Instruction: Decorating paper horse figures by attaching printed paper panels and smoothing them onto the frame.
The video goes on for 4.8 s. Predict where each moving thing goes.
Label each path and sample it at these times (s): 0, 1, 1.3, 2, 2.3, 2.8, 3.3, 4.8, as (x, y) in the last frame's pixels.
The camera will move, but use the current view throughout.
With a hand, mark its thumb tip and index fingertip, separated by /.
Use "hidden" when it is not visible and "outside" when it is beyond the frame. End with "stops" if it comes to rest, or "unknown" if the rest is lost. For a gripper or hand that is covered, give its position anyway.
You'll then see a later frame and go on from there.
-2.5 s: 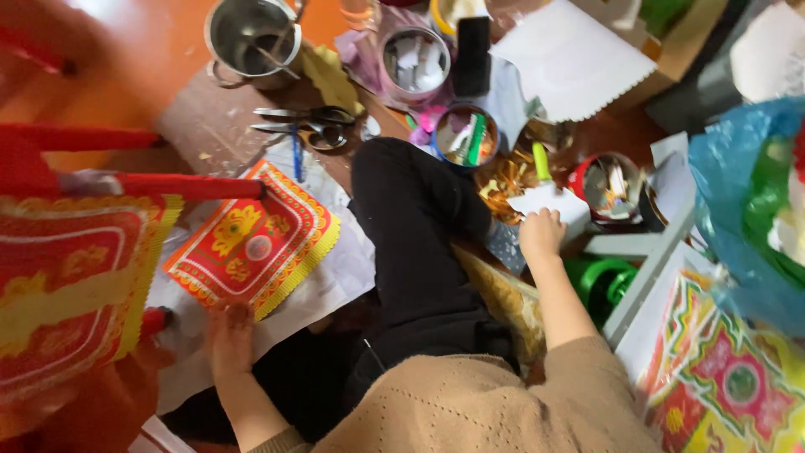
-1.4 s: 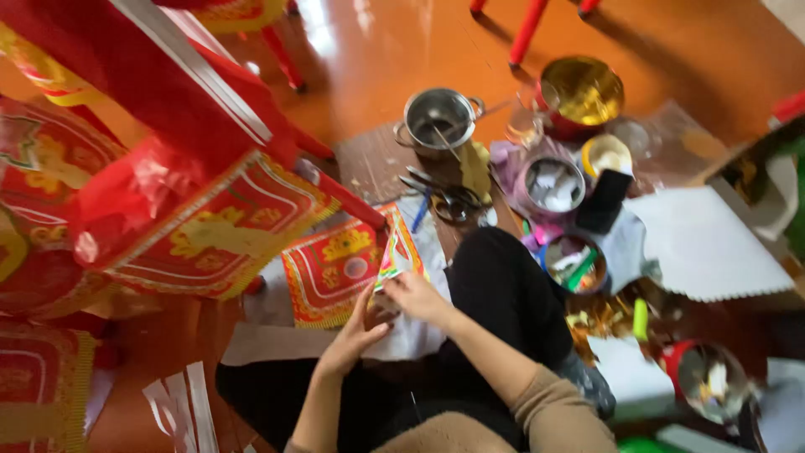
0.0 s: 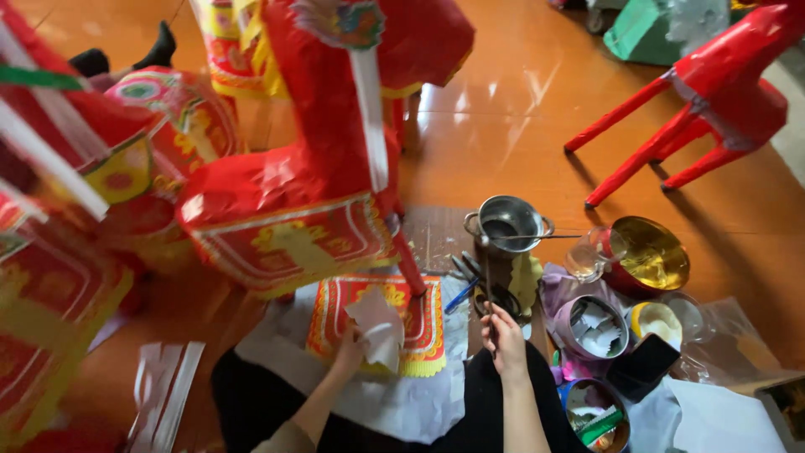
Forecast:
pink and green paper saddle ornament: (377, 327) (358, 313) stops
thin glue brush: (488, 284) (360, 301) (363, 321) (374, 374) (410, 367) (357, 303) (355, 295) (514, 232)
left hand: (370, 338)/(360, 330) (351, 340)/(337, 327) (354, 331)/(345, 330) (343, 322)/(344, 327) (338, 326)/(341, 335) (355, 328)/(348, 329) (358, 328)/(352, 329) (375, 331)/(349, 322)
right hand: (491, 315)/(485, 303) (372, 327)/(368, 313) (381, 346)/(374, 336) (389, 401)/(381, 388) (410, 388)/(405, 374) (370, 331)/(369, 326) (368, 307)/(375, 315) (526, 240)/(527, 239)

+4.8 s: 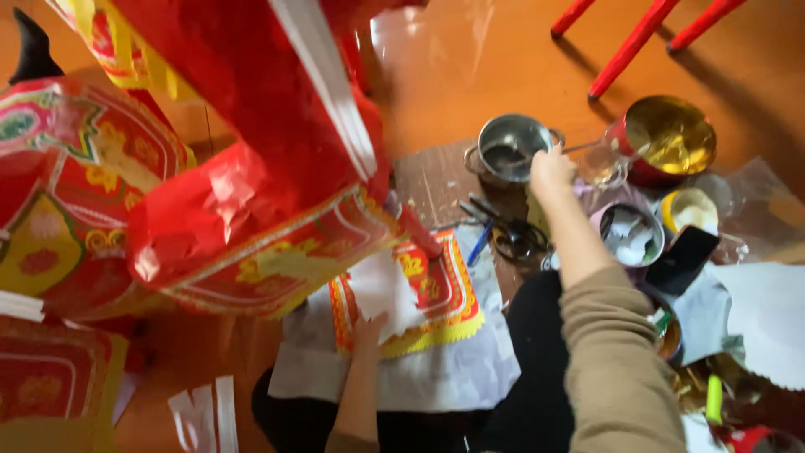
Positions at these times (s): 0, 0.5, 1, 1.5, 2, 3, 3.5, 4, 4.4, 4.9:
pink and green paper saddle ornament: (382, 292) (374, 281) (379, 290) (381, 286) (380, 287) (333, 320) (188, 212) (215, 195) (211, 200) (214, 204)
thin glue brush: (526, 159) (492, 196) (390, 274) (443, 229) (507, 176) (494, 187) stops
left hand: (403, 307)/(372, 303) (387, 294)/(369, 295) (374, 314)/(363, 309) (371, 311)/(364, 305) (380, 316)/(371, 315) (264, 361)/(258, 343) (76, 251)/(65, 229) (132, 230)/(119, 208) (136, 237)/(108, 207) (173, 251)/(114, 211)
right hand: (543, 165)/(543, 163) (524, 232)/(516, 222) (417, 309)/(406, 297) (453, 366)/(439, 350) (514, 218)/(508, 201) (328, 317)/(318, 316) (130, 198)/(110, 182) (205, 188)/(188, 184) (140, 203)/(146, 186) (78, 178)/(162, 182)

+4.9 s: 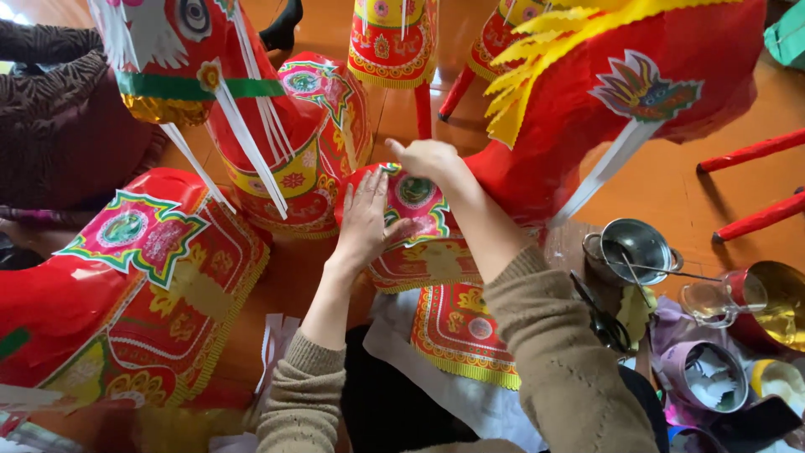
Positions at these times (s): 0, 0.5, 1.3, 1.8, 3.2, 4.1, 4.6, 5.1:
red paper horse with yellow mane: (522, 176) (522, 176) (522, 176) (522, 176) (491, 211) (558, 156) (568, 163) (578, 148)
pink and green paper saddle ornament: (414, 193) (420, 195) (430, 196) (418, 205) (520, 125) (520, 125) (520, 125) hidden
left hand: (415, 221)/(387, 174) (423, 239)/(399, 182) (443, 206)/(437, 166) (459, 157)/(460, 162) (543, 339)/(531, 335) (474, 277)/(461, 249) (477, 280)/(469, 250) (479, 299)/(465, 273)
right hand: (384, 143)/(410, 165) (430, 231)/(443, 188) (461, 283)/(454, 260) (492, 331)/(483, 309) (517, 238)/(531, 210) (555, 275)/(571, 264) (554, 279)/(573, 264) (548, 345)/(544, 338)

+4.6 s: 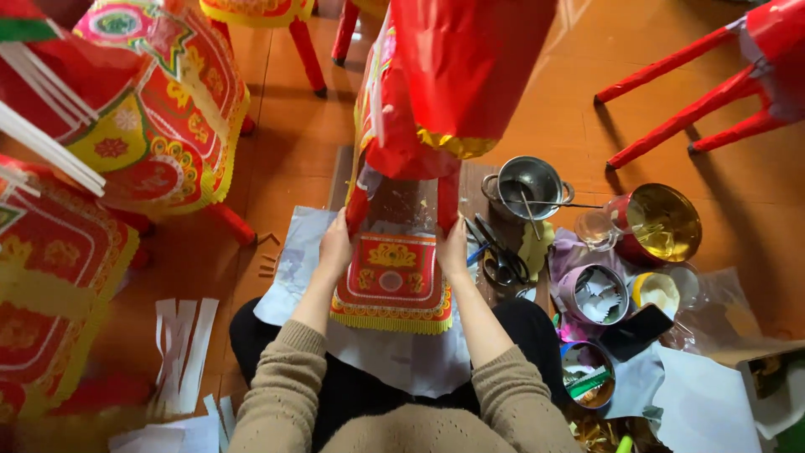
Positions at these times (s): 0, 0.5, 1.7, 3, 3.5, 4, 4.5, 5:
red paper horse with yellow mane: (428, 101) (420, 83) (422, 47) (391, 69) (363, 105) stops
curved printed chest panel with white back: (704, 403) (704, 403) (704, 403) (704, 403) (704, 403) (801, 427) (782, 413) (575, 314)
left hand: (358, 235)/(347, 206) (352, 255)/(338, 230) (431, 117)/(423, 45) (431, 116)/(399, 60) (412, 152)/(409, 156) (317, 221)/(311, 200) (328, 243)/(322, 227) (437, 298)/(427, 289)
right hand: (436, 225)/(452, 207) (437, 290)/(435, 283) (417, 285)/(411, 276) (476, 217)/(467, 224) (645, 389)/(636, 390) outside/(708, 439) (697, 446)/(696, 451) (461, 337)/(468, 336)

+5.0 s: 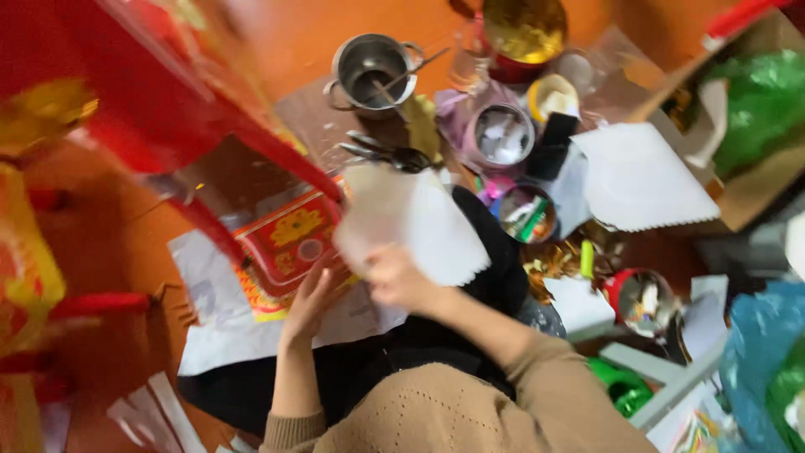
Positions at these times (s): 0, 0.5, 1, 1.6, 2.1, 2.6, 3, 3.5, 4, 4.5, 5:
thin glue brush: (390, 101) (386, 100) (381, 123) (378, 260) (351, 235) (250, 308) (257, 311) (279, 337) (332, 284) (350, 218) (383, 239)
curved printed chest panel with white back: (413, 226) (293, 269) (290, 272) (271, 300) (258, 314) (223, 337) (246, 320) (255, 310) (273, 304) (273, 296) (264, 302)
left hand: (328, 268)/(326, 259) (295, 296)/(284, 284) (277, 291)/(258, 286) (285, 325)/(264, 295) (283, 326)/(262, 298) (270, 313)/(258, 302) (262, 307)/(264, 302) (233, 316)/(260, 296) (263, 302)/(260, 296) (269, 310)/(248, 296) (271, 310)/(252, 293)
right hand: (371, 288)/(378, 282) (388, 136)/(389, 113) (401, 142)/(400, 133) (403, 277)/(390, 266) (379, 266)/(367, 250) (259, 314)/(293, 308) (276, 324)/(295, 311) (332, 338)/(311, 335) (380, 286)/(362, 281) (393, 229)/(385, 223) (402, 226)/(401, 228)

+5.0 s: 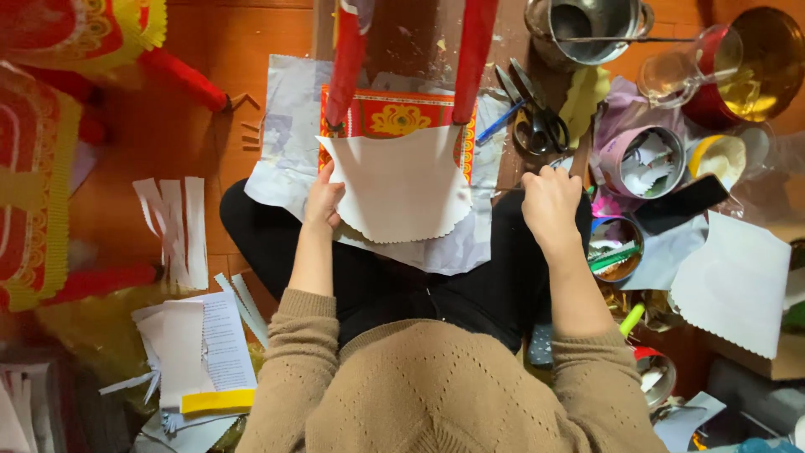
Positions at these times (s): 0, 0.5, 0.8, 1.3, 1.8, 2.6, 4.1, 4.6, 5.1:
thin glue brush: (508, 190) (367, 183) (377, 229) (595, 51) (602, 60) stops
curved printed chest panel with white back: (398, 185) (398, 184) (402, 188) (410, 191) (431, 188) (424, 211) (467, 4) (454, 1) (431, 14)
left hand: (349, 184)/(336, 156) (340, 171)/(343, 152) (324, 163)/(345, 156) (369, 197)/(354, 167) (437, 206)/(414, 167) (336, 103)/(354, 101) outside outside outside
right hand: (531, 189)/(527, 190) (398, 204)/(393, 201) (432, 254)/(409, 237) (605, 85)/(602, 77) (397, 143)/(408, 128) (459, 191)/(462, 177) outside outside outside

